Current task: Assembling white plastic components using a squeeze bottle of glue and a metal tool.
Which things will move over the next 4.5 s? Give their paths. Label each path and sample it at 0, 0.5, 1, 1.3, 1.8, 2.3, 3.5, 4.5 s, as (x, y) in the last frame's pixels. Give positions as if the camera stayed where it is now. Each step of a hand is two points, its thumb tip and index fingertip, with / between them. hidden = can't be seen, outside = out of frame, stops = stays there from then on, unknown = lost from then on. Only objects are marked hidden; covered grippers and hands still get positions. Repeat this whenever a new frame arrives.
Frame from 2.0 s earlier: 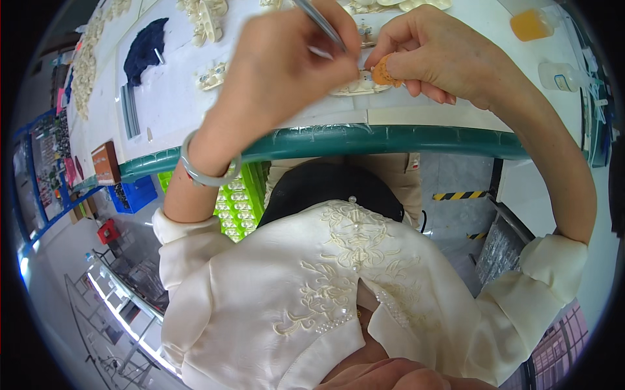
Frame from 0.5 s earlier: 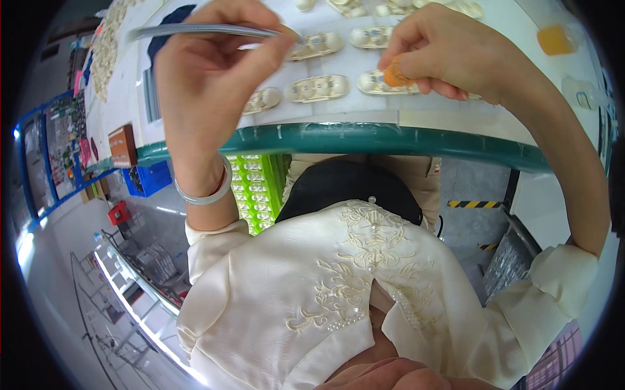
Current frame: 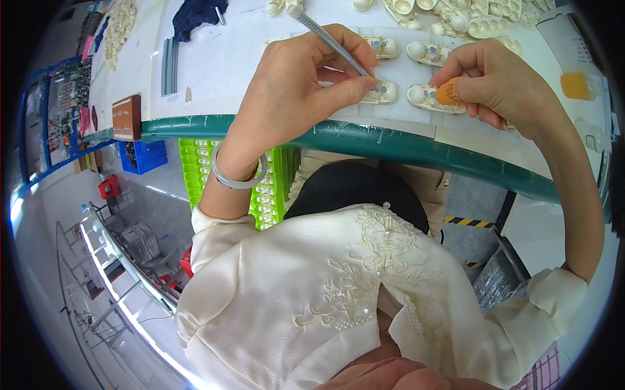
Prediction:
thin silver metal rod: (332, 44) (362, 52) (246, 16) (311, 50) (327, 58) (210, 43) (251, 56) (246, 74)
left hand: (363, 85)/(363, 67) (361, 88)/(370, 80) (308, 46)/(300, 33) (346, 90)/(347, 66) (351, 90)/(349, 77) (269, 56)/(262, 46) (292, 84)/(288, 71) (284, 92)/(279, 85)
right hand: (448, 94)/(445, 93) (459, 81)/(436, 72) (395, 85)/(387, 87) (401, 87)/(398, 87) (392, 79)/(388, 78) (378, 84)/(378, 88) (318, 84)/(325, 87) (305, 80)/(309, 83)

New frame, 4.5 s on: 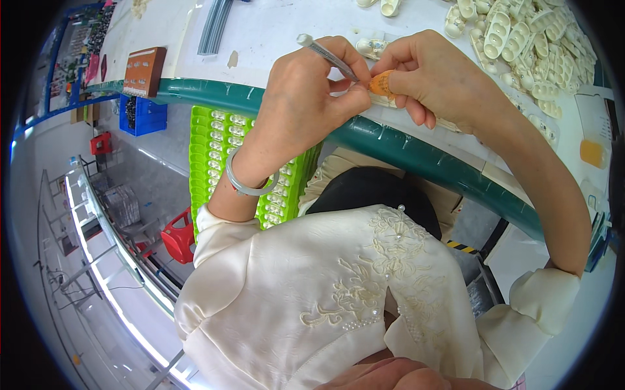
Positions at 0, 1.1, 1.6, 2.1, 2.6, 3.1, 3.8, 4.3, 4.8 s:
thin silver metal rod: (330, 58) outside (294, 5) stops
left hand: (361, 89)/(356, 80) (257, 32)/(271, 24) (308, 36)/(309, 26) (346, 96)/(352, 82) (347, 97)/(356, 88) (347, 94)/(359, 86) stops
right hand: (386, 84)/(383, 87) (457, 172)/(460, 148) (501, 185)/(503, 165) (430, 176)/(431, 151) (385, 147)/(379, 124) (363, 145)/(373, 115) (363, 145)/(369, 114) (368, 141)/(364, 117) (364, 145)/(364, 120)

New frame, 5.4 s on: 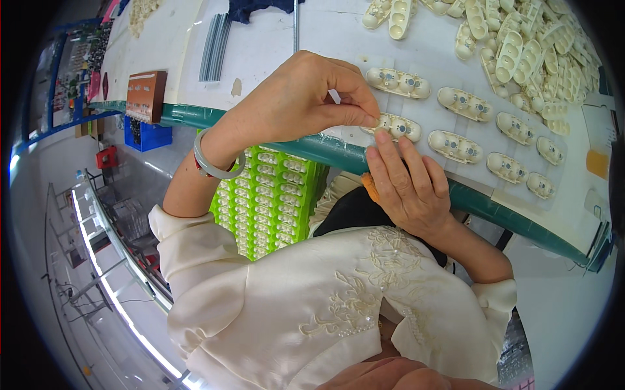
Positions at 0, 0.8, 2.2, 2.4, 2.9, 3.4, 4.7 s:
squeeze bottle of amber glue: (599, 164) (599, 164) (599, 164) (599, 164) (599, 164) (599, 164) (592, 209)
left hand: (364, 122)/(370, 117) (366, 118)/(364, 114) (372, 119)/(359, 115) (363, 116)/(346, 113) (351, 114)/(345, 113) (344, 114)/(344, 113) (372, 122)/(367, 118)
right hand: (379, 173)/(374, 152) (377, 176)/(372, 154) (365, 177)/(367, 155) (367, 181)/(367, 154) (474, 220)/(484, 212) (588, 213)/(605, 242) (591, 196)/(596, 174)

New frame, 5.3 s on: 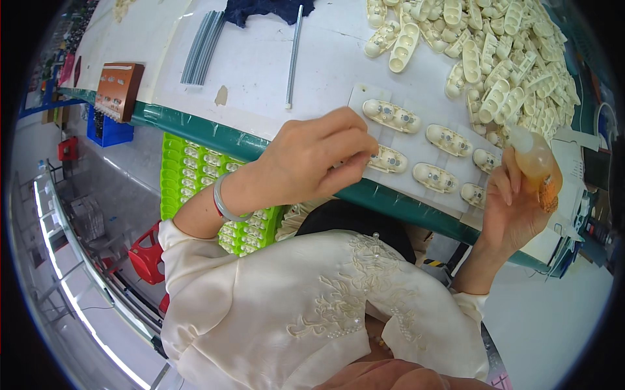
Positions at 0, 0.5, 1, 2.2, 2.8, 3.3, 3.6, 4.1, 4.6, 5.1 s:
squeeze bottle of amber glue: (535, 163) (488, 156) (455, 141) (452, 150) (460, 184) (467, 188) (490, 204) (481, 199) (486, 204) (493, 220)
left hand: (356, 157)/(369, 153) (356, 169)/(368, 162) (345, 176)/(366, 162) (344, 176)/(369, 161) (346, 175)/(366, 161) (348, 174)/(366, 159) (350, 173)/(367, 160) (349, 171)/(363, 160) stops
right hand: (558, 199)/(538, 145) (484, 160)/(493, 126) (442, 150)/(460, 120) (436, 162)/(465, 134) (431, 191)/(472, 168) (435, 192)/(477, 172) (456, 213)/(497, 192) (443, 209)/(490, 188) (446, 212)/(493, 193) (455, 230)/(498, 210)

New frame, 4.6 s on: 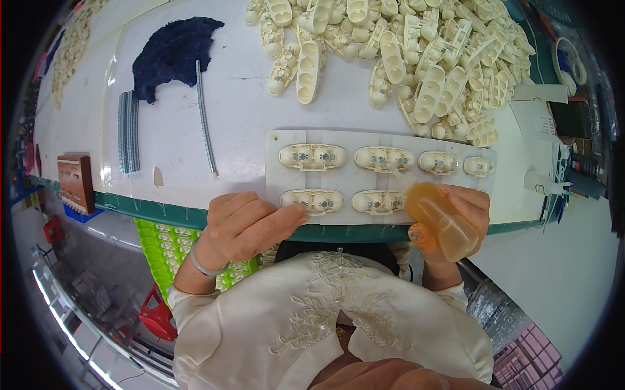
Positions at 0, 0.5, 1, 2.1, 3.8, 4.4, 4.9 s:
squeeze bottle of amber glue: (439, 218) (450, 229) (451, 226) (477, 225) (499, 226) stops
left hand: (293, 219)/(297, 205) (290, 214)/(297, 204) (289, 215)/(288, 206) (284, 211)/(283, 206) (277, 210)/(272, 204) (274, 209)/(269, 205) (273, 209)/(266, 205)
right hand: (402, 229)/(450, 194) (416, 242)/(461, 207) (415, 239)/(461, 207) (454, 227)/(483, 209) (489, 215)/(501, 210) (493, 212)/(502, 209) (494, 216)/(507, 208)

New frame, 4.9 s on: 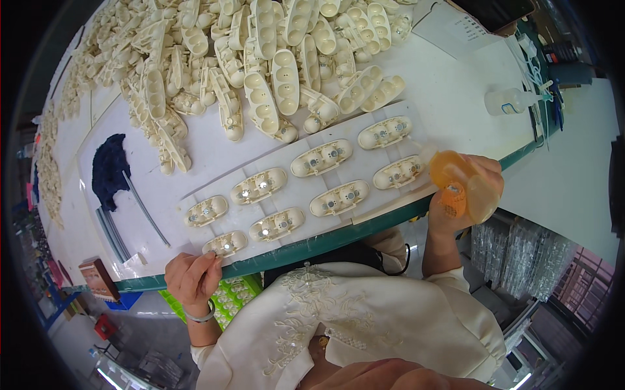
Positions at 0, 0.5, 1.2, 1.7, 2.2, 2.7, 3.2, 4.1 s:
squeeze bottle of amber glue: (463, 184) (463, 181) (389, 249) (293, 276) (302, 276) (315, 275) (315, 273) (359, 265)
left hand: (218, 255)/(208, 255) (216, 254)/(208, 255) (233, 249)/(219, 244) (219, 264)/(201, 260) (209, 259)/(199, 261) (207, 254)/(196, 257) (206, 252)/(195, 254) (202, 250)/(194, 252)
right hand: (440, 180)/(463, 158) (448, 174)/(465, 156) (371, 274)/(405, 224) (293, 275)/(285, 264) (301, 274)/(297, 267) (311, 271)/(309, 267) (312, 275)/(311, 266) (349, 269)/(360, 256)

